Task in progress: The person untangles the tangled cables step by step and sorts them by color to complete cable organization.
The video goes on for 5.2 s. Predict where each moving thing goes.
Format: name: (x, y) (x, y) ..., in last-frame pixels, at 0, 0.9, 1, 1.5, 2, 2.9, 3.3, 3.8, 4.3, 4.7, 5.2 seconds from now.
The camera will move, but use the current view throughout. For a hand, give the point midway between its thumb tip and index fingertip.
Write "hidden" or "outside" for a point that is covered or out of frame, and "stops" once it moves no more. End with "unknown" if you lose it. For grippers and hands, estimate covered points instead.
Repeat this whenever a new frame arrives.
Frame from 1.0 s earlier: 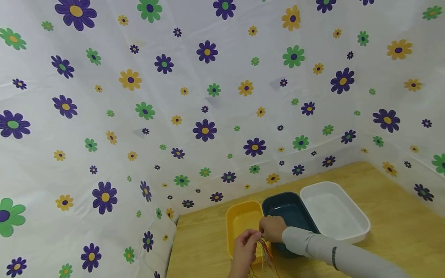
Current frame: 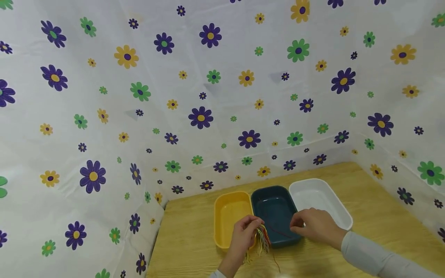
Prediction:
bundle of tangled colored wires: (262, 239) (272, 241) (272, 240) (271, 240) (268, 243) (265, 247) (266, 252) (268, 256) (264, 253) (265, 249) (261, 248)
thin yellow wire: hidden hidden hidden hidden (273, 211) (283, 223) (286, 231) (289, 235) (284, 229) (274, 200) (254, 205)
left hand: (253, 216) (262, 214) (262, 215) (261, 218) (261, 220) (258, 224) (261, 229) (263, 233) (261, 229) (258, 227) (254, 227)
right hand: (278, 226) (263, 223) (262, 224) (262, 221) (270, 207) (288, 216) (295, 221) (296, 226) (291, 222) (278, 203) (253, 206)

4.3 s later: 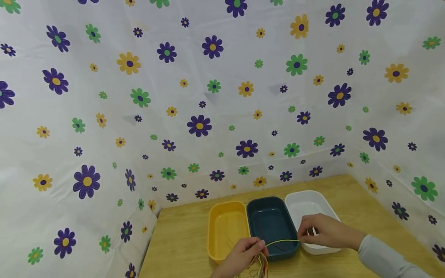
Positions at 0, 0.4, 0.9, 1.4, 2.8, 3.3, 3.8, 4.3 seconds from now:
bundle of tangled colored wires: (260, 266) (260, 261) (256, 260) (253, 261) (250, 264) (250, 265) (251, 264) (254, 263)
thin yellow wire: (281, 240) (270, 210) (250, 215) (238, 221) (229, 229) (230, 229) (231, 229) (234, 228)
left hand: (257, 241) (254, 238) (250, 237) (246, 239) stops
right hand: (288, 234) (274, 214) (249, 216) (240, 225) (234, 237) stops

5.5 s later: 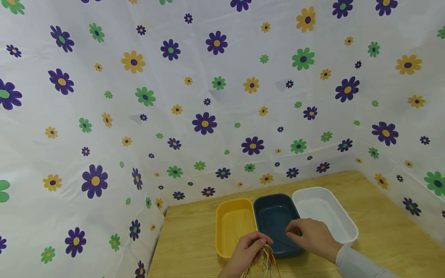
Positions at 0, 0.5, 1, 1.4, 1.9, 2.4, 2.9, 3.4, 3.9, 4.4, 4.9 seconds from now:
thin yellow wire: hidden hidden hidden hidden hidden hidden (267, 244) (272, 238) (275, 234) (276, 239) (280, 234)
left hand: (259, 233) (262, 231) (266, 230) (270, 233) (268, 233) (263, 232) (259, 231) (260, 232) (258, 239) (258, 240) (262, 236)
right hand: (274, 230) (283, 241) (275, 247) (270, 241) (267, 238) (265, 239) (262, 237) (267, 230) stops

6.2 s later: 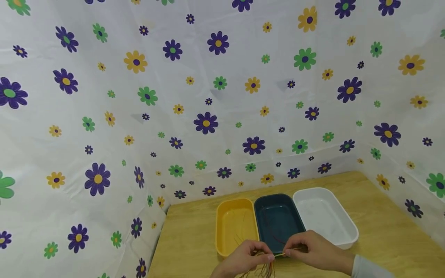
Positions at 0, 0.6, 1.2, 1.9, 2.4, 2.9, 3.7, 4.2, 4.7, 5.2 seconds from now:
bundle of tangled colored wires: (266, 269) (264, 268) (262, 270) (270, 268) (267, 269) (264, 269) (262, 271) (261, 270) (263, 271) (255, 270)
thin yellow wire: (279, 255) (282, 256) (283, 261) (276, 263) (280, 254) (283, 252) (290, 254) (288, 251) (280, 262) (279, 258)
right hand: (274, 245) (281, 249) (282, 254) (271, 252) (273, 247) (282, 244) (297, 244) (292, 244) (276, 252) (281, 249)

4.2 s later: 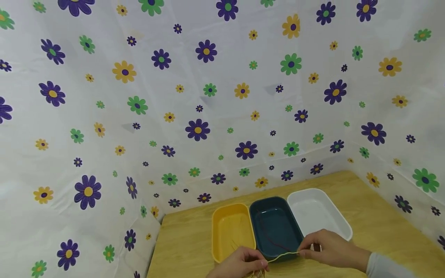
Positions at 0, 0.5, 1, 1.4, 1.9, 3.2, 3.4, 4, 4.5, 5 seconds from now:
bundle of tangled colored wires: (257, 274) (259, 275) (252, 275) (247, 271) (245, 271) (253, 270) (256, 269) (254, 273) (250, 277) (251, 276)
thin yellow wire: (283, 254) (275, 266) (274, 261) (273, 243) (267, 236) (259, 204) (253, 209) (235, 235) (232, 239) (230, 238)
left hand: (258, 257) (259, 259) (251, 257) (246, 251) (244, 250) (249, 247) (252, 249) (251, 253) (249, 256) (247, 256)
right hand: (287, 246) (271, 255) (276, 252) (281, 234) (274, 223) (252, 203) (246, 210) (233, 228) (229, 236) (224, 234)

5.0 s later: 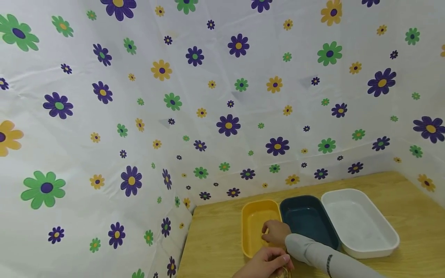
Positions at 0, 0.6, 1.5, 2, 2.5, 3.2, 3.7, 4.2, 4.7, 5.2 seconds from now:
bundle of tangled colored wires: (284, 273) (286, 272) (286, 256) (287, 255) (287, 256) (289, 263) (286, 265) (285, 265) (285, 266) (290, 265)
thin red wire: hidden hidden hidden hidden hidden (295, 242) (300, 240) (303, 232) (306, 227) (305, 227)
left hand: (280, 253) (281, 247) (282, 233) (283, 233) (284, 235) (286, 236) (283, 238) stops
right hand: (253, 229) (265, 230) (284, 233) (285, 235) (286, 237) (290, 234) (293, 230) (300, 222) (308, 215) (307, 215)

